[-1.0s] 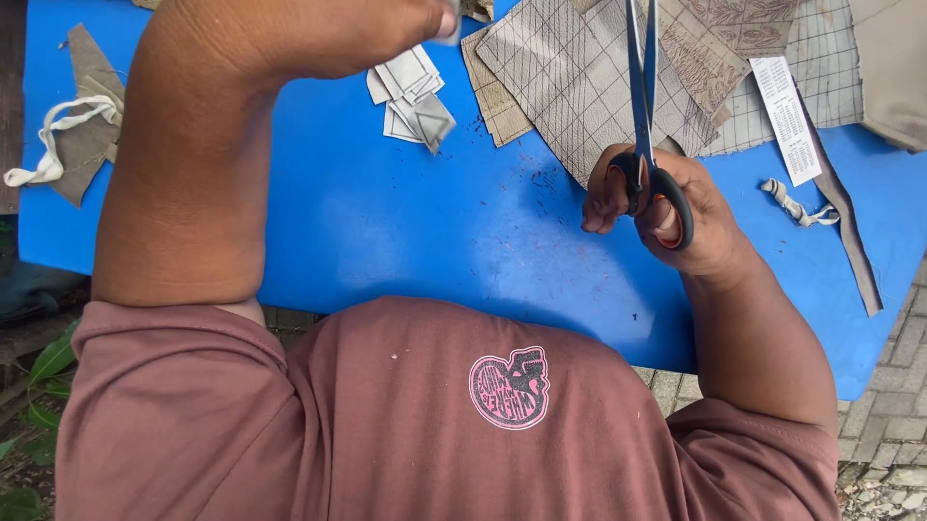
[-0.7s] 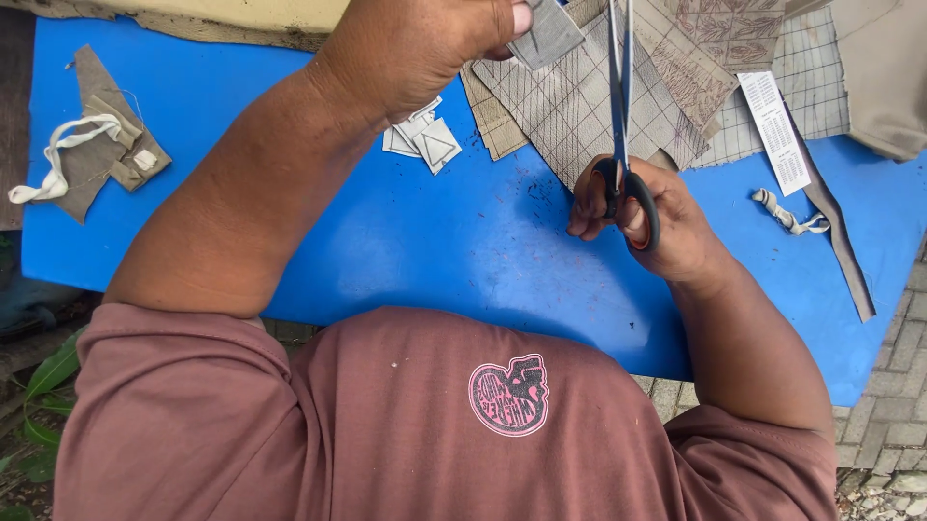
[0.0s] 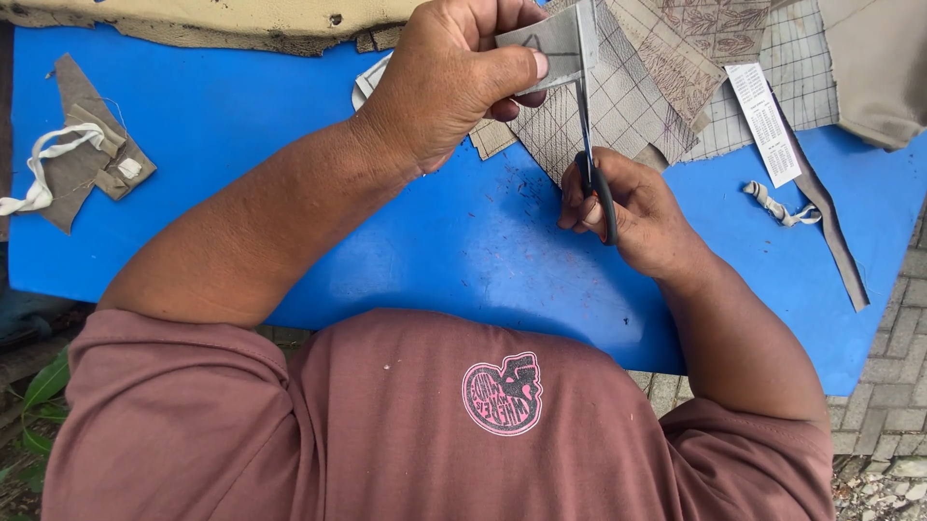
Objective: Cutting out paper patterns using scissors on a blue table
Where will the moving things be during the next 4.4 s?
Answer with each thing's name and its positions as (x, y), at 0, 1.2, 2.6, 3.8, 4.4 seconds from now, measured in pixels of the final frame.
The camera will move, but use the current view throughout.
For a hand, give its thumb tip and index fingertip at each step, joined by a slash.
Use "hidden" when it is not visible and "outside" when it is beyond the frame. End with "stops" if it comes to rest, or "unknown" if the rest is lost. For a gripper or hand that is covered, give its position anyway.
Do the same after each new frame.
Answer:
black-handled scissors: (588, 142) (584, 140) (631, 120) (574, 135) (580, 128)
small grey pattern piece: (550, 49) (549, 70) (547, 59) (536, 52) (544, 61)
left hand: (545, 62)/(552, 31) (564, 69)/(562, 60) (563, 56)/(555, 40) (553, 59)/(548, 18) (559, 73)/(558, 20)
right hand: (583, 210)/(577, 208) (582, 208)/(579, 210) (607, 182)/(601, 190) (552, 201)/(573, 206) (558, 192)/(574, 205)

